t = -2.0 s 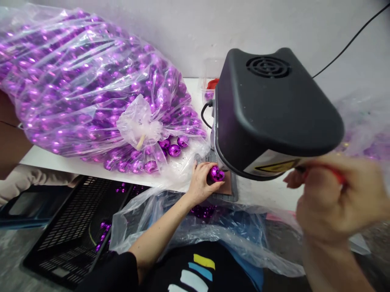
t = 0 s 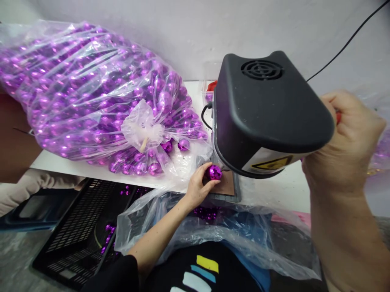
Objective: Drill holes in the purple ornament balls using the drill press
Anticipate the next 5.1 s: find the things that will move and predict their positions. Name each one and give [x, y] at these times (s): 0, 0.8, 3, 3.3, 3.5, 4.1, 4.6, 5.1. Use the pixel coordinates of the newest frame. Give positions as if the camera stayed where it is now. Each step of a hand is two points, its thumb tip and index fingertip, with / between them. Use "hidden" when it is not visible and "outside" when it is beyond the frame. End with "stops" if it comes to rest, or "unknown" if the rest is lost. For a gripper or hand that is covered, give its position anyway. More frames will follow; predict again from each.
red drill press lever handle: [338, 118] [338, 118] hidden [333, 167] [333, 154] [335, 119] stops
purple ornament ball: [183, 145] [183, 145] [183, 145] [183, 145] [183, 145] [183, 145] [187, 169] [208, 173]
left hand: [219, 179]/[214, 167] [224, 182]/[221, 169] [227, 184]/[221, 168] [225, 183]/[222, 168] [220, 186]/[217, 169] [187, 152]/[186, 148] [187, 168]/[190, 158] [211, 174]/[209, 166]
right hand: [303, 102]/[296, 119] [314, 99]/[294, 119] unknown

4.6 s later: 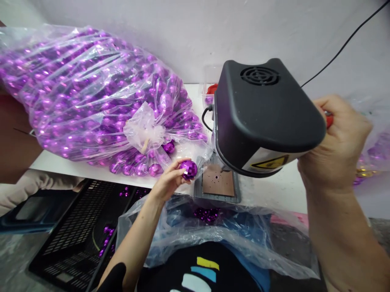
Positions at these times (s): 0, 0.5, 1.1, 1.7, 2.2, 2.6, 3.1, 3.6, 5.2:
red drill press lever handle: [328, 121] [328, 121] [328, 120] [330, 119] [330, 119] [330, 120] [329, 120] [330, 174] [280, 201]
purple ornament ball: [188, 170] [209, 174] [217, 175] [214, 172] [213, 171] [219, 174] stops
left hand: [188, 169]/[191, 160] [212, 175]/[210, 167] [220, 182]/[218, 168] [220, 178]/[217, 166] [216, 173]/[216, 165] [223, 181]/[220, 170] [225, 184]/[222, 169] [226, 184]/[222, 172] [224, 183]/[221, 169]
right hand: [294, 106]/[293, 122] [293, 106]/[293, 121] [297, 103]/[293, 120] [296, 105]/[293, 120] [301, 104]/[292, 118] [300, 102]/[295, 119] [297, 106]/[290, 121] [295, 162]/[292, 167] [263, 186]/[262, 187]

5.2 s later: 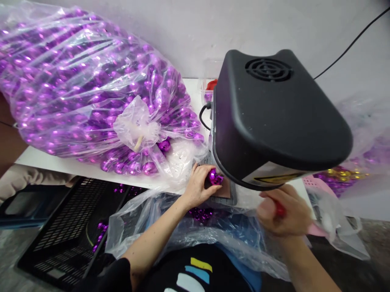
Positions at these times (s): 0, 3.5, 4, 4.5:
red drill press lever handle: [278, 208] [339, 125] hidden hidden
left hand: [221, 185]/[217, 169] [174, 172]/[186, 174] [91, 193]/[84, 188] [185, 160]/[186, 150]
right hand: [261, 192]/[260, 192] [301, 109]/[296, 119] unknown

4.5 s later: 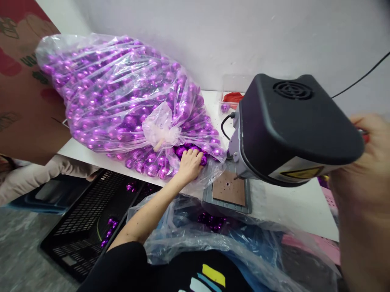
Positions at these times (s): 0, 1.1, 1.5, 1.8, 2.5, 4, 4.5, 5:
purple ornament ball: [202, 160] [228, 182] [230, 182] [230, 182] [231, 182] [232, 182] [228, 189] hidden
left hand: [201, 164]/[203, 155] [233, 188]/[231, 177] [236, 189]/[232, 177] [238, 188]/[234, 176] [239, 191]/[235, 176] [238, 192]/[234, 176] [234, 197]/[231, 181] [196, 184]/[206, 174]

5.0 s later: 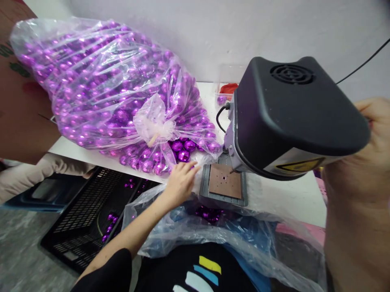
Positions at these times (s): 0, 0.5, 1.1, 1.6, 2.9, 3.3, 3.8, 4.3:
red drill press lever handle: [364, 126] [363, 125] [365, 125] [364, 125] [331, 203] [309, 209] [301, 211] [326, 207]
purple ornament ball: [187, 160] [187, 152] [219, 171] [227, 176] stops
left hand: [192, 180]/[202, 169] [195, 162]/[191, 147] [224, 176]/[221, 167] [230, 183]/[228, 168] [236, 183]/[229, 169] stops
right hand: [327, 110]/[318, 121] [337, 102]/[323, 123] [335, 102]/[324, 123] [338, 102]/[323, 122] [296, 188]/[299, 190] [287, 194]/[283, 192] [284, 197]/[279, 194] [293, 186]/[288, 183]

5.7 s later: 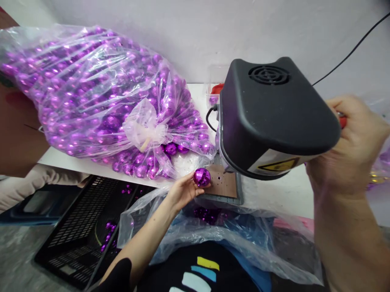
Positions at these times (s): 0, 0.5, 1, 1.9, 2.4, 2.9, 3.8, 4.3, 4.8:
red drill press lever handle: [342, 121] [339, 122] [340, 121] [342, 121] [350, 143] [309, 203] [290, 207] [351, 152] hidden
purple ornament ball: [202, 178] [210, 173] [216, 172] [222, 176] [220, 176] [220, 177] [221, 176] [219, 177] hidden
left hand: [195, 170]/[205, 173] [213, 175]/[211, 166] [221, 178]/[216, 165] [227, 184]/[223, 170] [229, 185]/[223, 169] [228, 185]/[222, 169] [229, 185]/[223, 169] [226, 184]/[221, 171] [201, 173]/[206, 165]
right hand: [302, 107]/[299, 119] [307, 102]/[298, 121] [315, 100]/[301, 121] [308, 104]/[302, 120] [320, 130]/[304, 133] [280, 190]/[281, 191] [269, 192]/[266, 191] [313, 146]/[304, 146] unknown

